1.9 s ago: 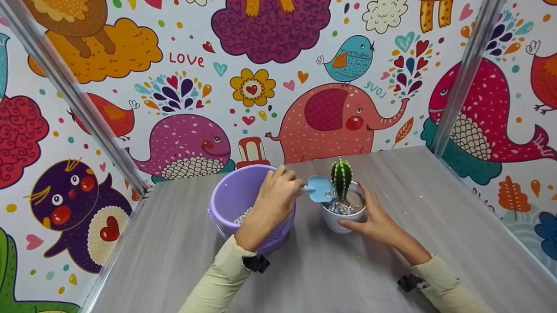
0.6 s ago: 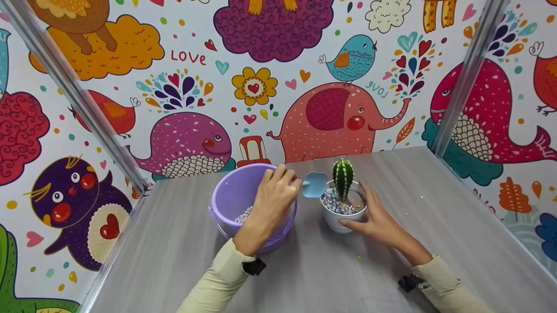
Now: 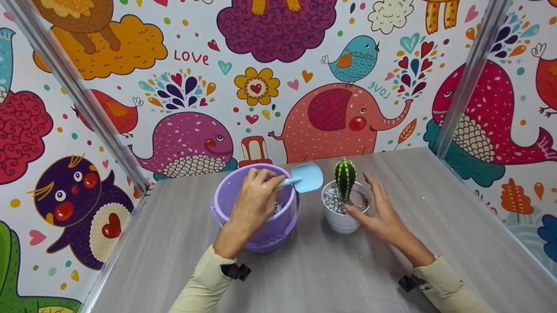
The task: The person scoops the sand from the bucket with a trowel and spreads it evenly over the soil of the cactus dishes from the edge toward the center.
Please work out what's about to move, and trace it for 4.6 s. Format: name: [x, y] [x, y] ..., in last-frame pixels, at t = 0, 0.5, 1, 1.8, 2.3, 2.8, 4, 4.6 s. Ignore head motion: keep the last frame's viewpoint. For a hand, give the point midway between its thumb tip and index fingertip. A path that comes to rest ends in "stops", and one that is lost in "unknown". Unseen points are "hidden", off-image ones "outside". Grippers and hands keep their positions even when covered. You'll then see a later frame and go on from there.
light blue plastic trowel: [299, 179] [273, 177] [253, 186] [249, 195] [243, 212] [248, 215] [260, 205] [261, 202]
left hand: [284, 186] [257, 186] [237, 194] [237, 200] [234, 202] [241, 207] [246, 209] [249, 207]
right hand: [354, 194] [343, 197] [305, 210] [287, 191] stops

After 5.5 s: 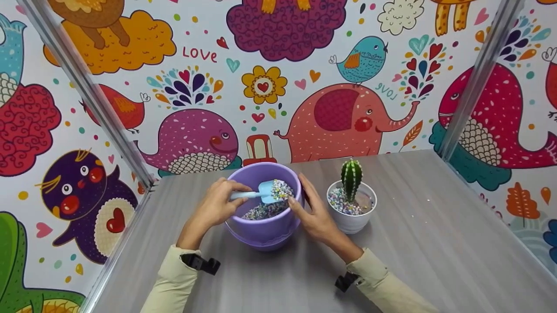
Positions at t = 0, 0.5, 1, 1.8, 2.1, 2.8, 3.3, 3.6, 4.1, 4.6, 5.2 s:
light blue plastic trowel: [263, 193] [263, 192] [261, 189] [267, 185] [276, 184] [303, 185] [308, 184] [310, 184] [311, 186] [313, 190] [315, 190]
left hand: [248, 201] [249, 200] [247, 198] [252, 195] [262, 193] [288, 193] [296, 191] [297, 191] [300, 192] [302, 194] [304, 196]
right hand: [294, 191] [301, 201] [317, 209] [365, 205] [362, 203] stops

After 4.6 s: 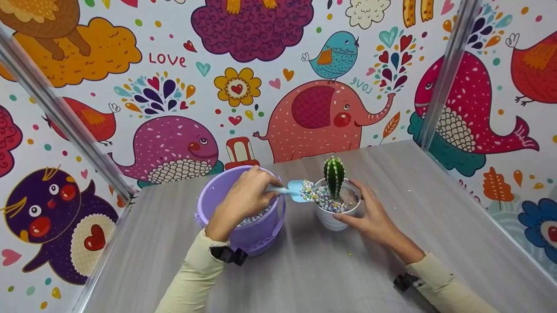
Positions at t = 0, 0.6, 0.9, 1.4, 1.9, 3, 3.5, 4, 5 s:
light blue plastic trowel: [292, 191] [294, 192] [297, 192] [300, 197] [302, 201] [298, 201] [298, 201] [306, 206] [309, 206]
left hand: [282, 197] [283, 198] [285, 199] [290, 203] [292, 206] [288, 205] [288, 204] [298, 212] [301, 210]

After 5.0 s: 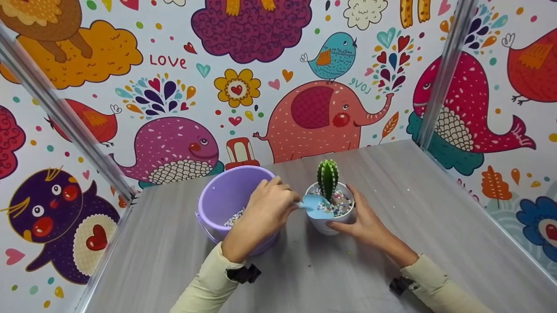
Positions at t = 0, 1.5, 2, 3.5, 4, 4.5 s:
light blue plastic trowel: [308, 205] [292, 194] [279, 183] [241, 204] [231, 214] [234, 216]
left hand: [300, 209] [282, 198] [262, 190] [224, 208] [217, 211] [224, 209]
right hand: [338, 207] [338, 206] [339, 195] [273, 196] stops

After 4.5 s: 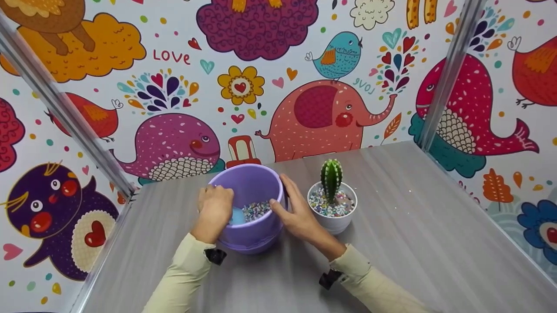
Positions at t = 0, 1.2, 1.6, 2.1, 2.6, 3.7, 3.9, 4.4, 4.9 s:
light blue plastic trowel: [236, 215] [249, 210] [252, 207] [251, 203] [246, 199] [243, 194] [243, 193] [250, 192] [271, 193]
left hand: [226, 207] [234, 213] [239, 211] [237, 208] [231, 207] [227, 204] [227, 203] [235, 203] [255, 204]
right hand: [275, 191] [275, 192] [275, 191] [275, 191] [275, 191] [293, 207] [307, 209] [339, 204] [342, 196]

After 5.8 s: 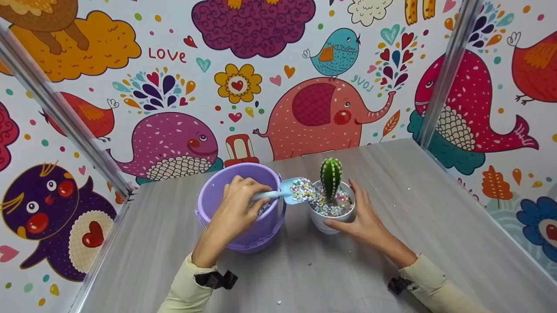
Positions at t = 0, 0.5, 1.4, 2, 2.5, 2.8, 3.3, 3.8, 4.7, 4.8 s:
light blue plastic trowel: [285, 192] [286, 193] [285, 192] [292, 194] [296, 198] [298, 200] [297, 201] [300, 203] stops
left hand: [271, 201] [274, 200] [275, 199] [280, 201] [284, 205] [286, 206] [284, 206] [290, 207] [293, 210] [293, 211]

